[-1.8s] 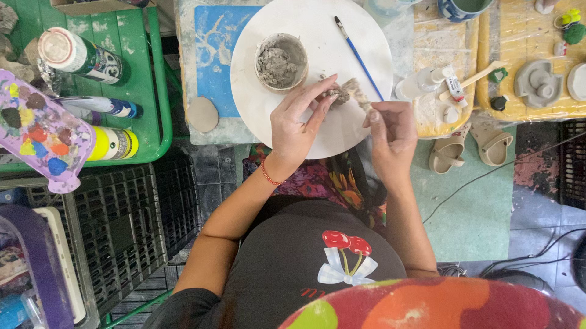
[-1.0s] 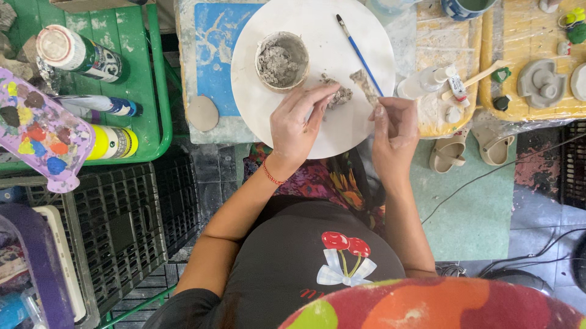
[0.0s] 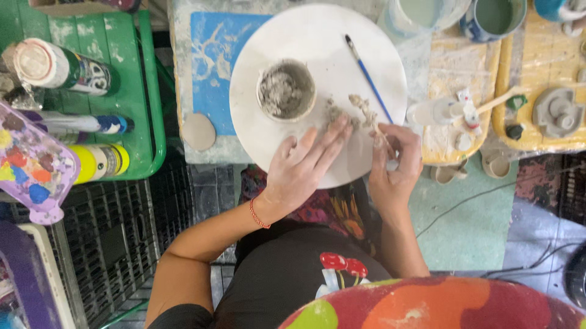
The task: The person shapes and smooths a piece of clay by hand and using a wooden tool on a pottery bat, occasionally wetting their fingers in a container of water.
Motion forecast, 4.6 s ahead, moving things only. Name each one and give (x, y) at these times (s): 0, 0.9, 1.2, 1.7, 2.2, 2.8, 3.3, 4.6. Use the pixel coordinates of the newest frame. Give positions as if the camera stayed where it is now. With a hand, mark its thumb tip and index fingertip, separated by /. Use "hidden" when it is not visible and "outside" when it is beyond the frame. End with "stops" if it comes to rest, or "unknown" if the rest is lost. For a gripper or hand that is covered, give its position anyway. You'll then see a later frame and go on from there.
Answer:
wooden modeling tool: (375, 126) (376, 139) (373, 159) (373, 171) (365, 181) (361, 185) (361, 190) (388, 190)
left hand: (320, 151)/(342, 127) (349, 184)/(347, 137) (375, 174)/(383, 157) (371, 177)/(381, 175) (361, 185)/(375, 182) (355, 184)/(372, 177) (358, 190)/(372, 179) (339, 164)/(350, 153)
right hand: (380, 138)/(386, 127) (381, 153)/(386, 143) (380, 174)/(401, 167) (380, 187)/(396, 182) (370, 196)/(374, 175) (368, 203)/(370, 178) (367, 207)/(359, 201) (391, 202)/(405, 202)

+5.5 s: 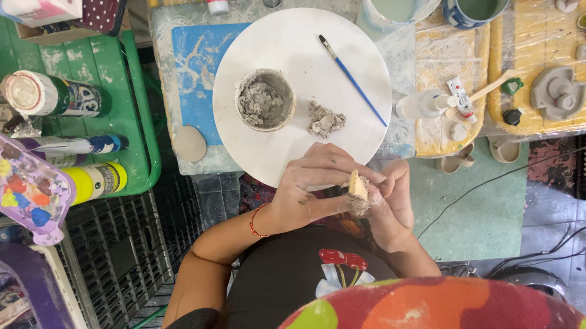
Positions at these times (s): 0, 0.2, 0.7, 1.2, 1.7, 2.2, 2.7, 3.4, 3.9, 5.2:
lump of gray clay: (325, 120) (325, 120) (325, 120) (325, 120) (325, 120) (325, 120) (322, 119) (349, 116) (325, 155) (309, 185)
wooden modeling tool: (358, 190) (352, 191) (350, 193) (357, 199) (357, 200) (362, 89) (351, 85) stops
left hand: (360, 209)/(369, 185) (354, 207)/(365, 191) (343, 206)/(359, 185) (350, 211)/(363, 183) (336, 205)/(348, 179) (307, 176)/(307, 169) (309, 171)/(309, 157) (305, 163)/(308, 149) (311, 173)/(312, 162) (280, 158)/(326, 125)
right hand: (373, 193)/(385, 188) (367, 196)/(383, 191) (362, 202)/(378, 196) (371, 206)/(386, 202) (370, 203)/(385, 200) (374, 117)/(376, 101) (312, 147)/(323, 99) (342, 129)/(354, 97) (307, 181)/(322, 130) (304, 192)/(322, 148)

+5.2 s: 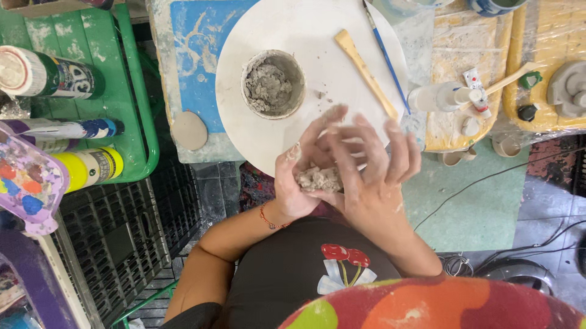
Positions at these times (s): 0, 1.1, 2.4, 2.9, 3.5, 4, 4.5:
lump of gray clay: (320, 179) (293, 160) (290, 177) (317, 163) (330, 153) (348, 167) (340, 162)
left hand: (292, 149)/(341, 115) (279, 141)/(306, 130) (294, 153)/(290, 177) (319, 151)/(336, 116) (331, 145)/(338, 100) (294, 135)/(357, 144) (308, 141)/(347, 133)
right hand: (312, 186)/(336, 140) (374, 118)/(376, 97) (364, 145)/(375, 119) (359, 189)/(395, 145) (381, 199)/(423, 162) (338, 186)/(359, 129) (335, 175)/(333, 156)

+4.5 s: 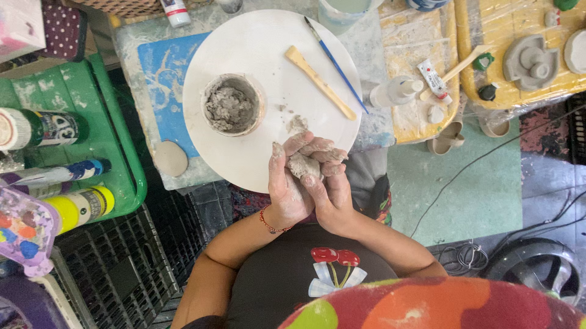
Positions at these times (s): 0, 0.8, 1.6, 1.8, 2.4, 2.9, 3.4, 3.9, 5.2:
lump of gray clay: (304, 165) (322, 167) (279, 152) (281, 148) (269, 147) (236, 174) (249, 183) (277, 173) (295, 181)
wooden modeling tool with pointed blade: (456, 70) (456, 70) (456, 70) (457, 70) (464, 59) (493, 114) (406, 148) (357, 147) (354, 137)
left hand: (273, 151)/(306, 137) (304, 126)/(318, 95) (266, 110)/(274, 153) (247, 107)/(278, 146) (250, 114)/(268, 118) (210, 139)/(231, 186) (217, 145)/(243, 187) (256, 152)/(271, 175) (297, 157)/(298, 155)
right hand: (309, 178)/(305, 161) (325, 186)/(329, 141) (453, 99)/(477, 83) (472, 77)/(469, 64) (470, 60)/(473, 51) (519, 115)/(526, 109) (435, 156)/(412, 157) (343, 193)/(352, 119) (335, 219)/(386, 114)

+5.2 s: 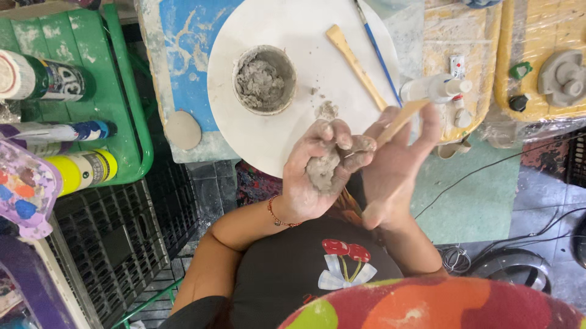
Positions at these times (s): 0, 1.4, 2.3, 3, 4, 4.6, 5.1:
lump of gray clay: (322, 170) (332, 181) (321, 181) (320, 176) (323, 191) (267, 174) (276, 165)
wooden modeling tool with pointed blade: (392, 131) (407, 164) (395, 189) (394, 182) (385, 163) (401, 170) (340, 161)
left hand: (327, 145)/(329, 143) (293, 145)/(349, 142) (293, 135)/(331, 141) (286, 135)/(324, 140) (297, 152)/(318, 179) (231, 147)/(250, 188) (246, 144)/(274, 147)
right hand: (368, 215)/(427, 111) (337, 194)/(388, 139) (348, 194)/(388, 182) (339, 183)/(384, 152) (339, 221)/(355, 163) (377, 184)/(401, 149) (352, 186)/(344, 164)

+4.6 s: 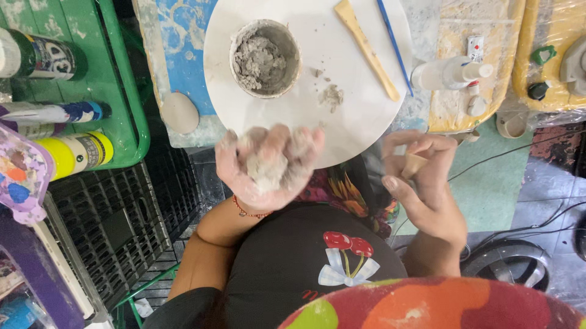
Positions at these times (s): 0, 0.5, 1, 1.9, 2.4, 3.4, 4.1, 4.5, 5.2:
lump of gray clay: (267, 166) (277, 156) (272, 155) (267, 149) (305, 157) (288, 148) (324, 157) (332, 167) (335, 170)
wooden modeling tool with pointed blade: (410, 166) (345, 154) (351, 127) (353, 99) (329, 167) (346, 81) (339, 84) stops
left hand: (230, 137)/(249, 181) (246, 133)/(275, 137) (245, 130)/(268, 139) (229, 125)/(262, 121) (288, 122)/(301, 157) (282, 103)/(285, 148) (284, 130)/(333, 149) (297, 146)/(349, 165) (320, 127)/(363, 89)
right hand: (382, 179)/(411, 144) (356, 181)/(350, 157) (366, 153)/(354, 128) (369, 115)/(370, 110) (340, 176)/(340, 165) (360, 106)/(351, 83) (323, 179)/(324, 128) (334, 176)/(330, 141) (366, 192)/(360, 136)

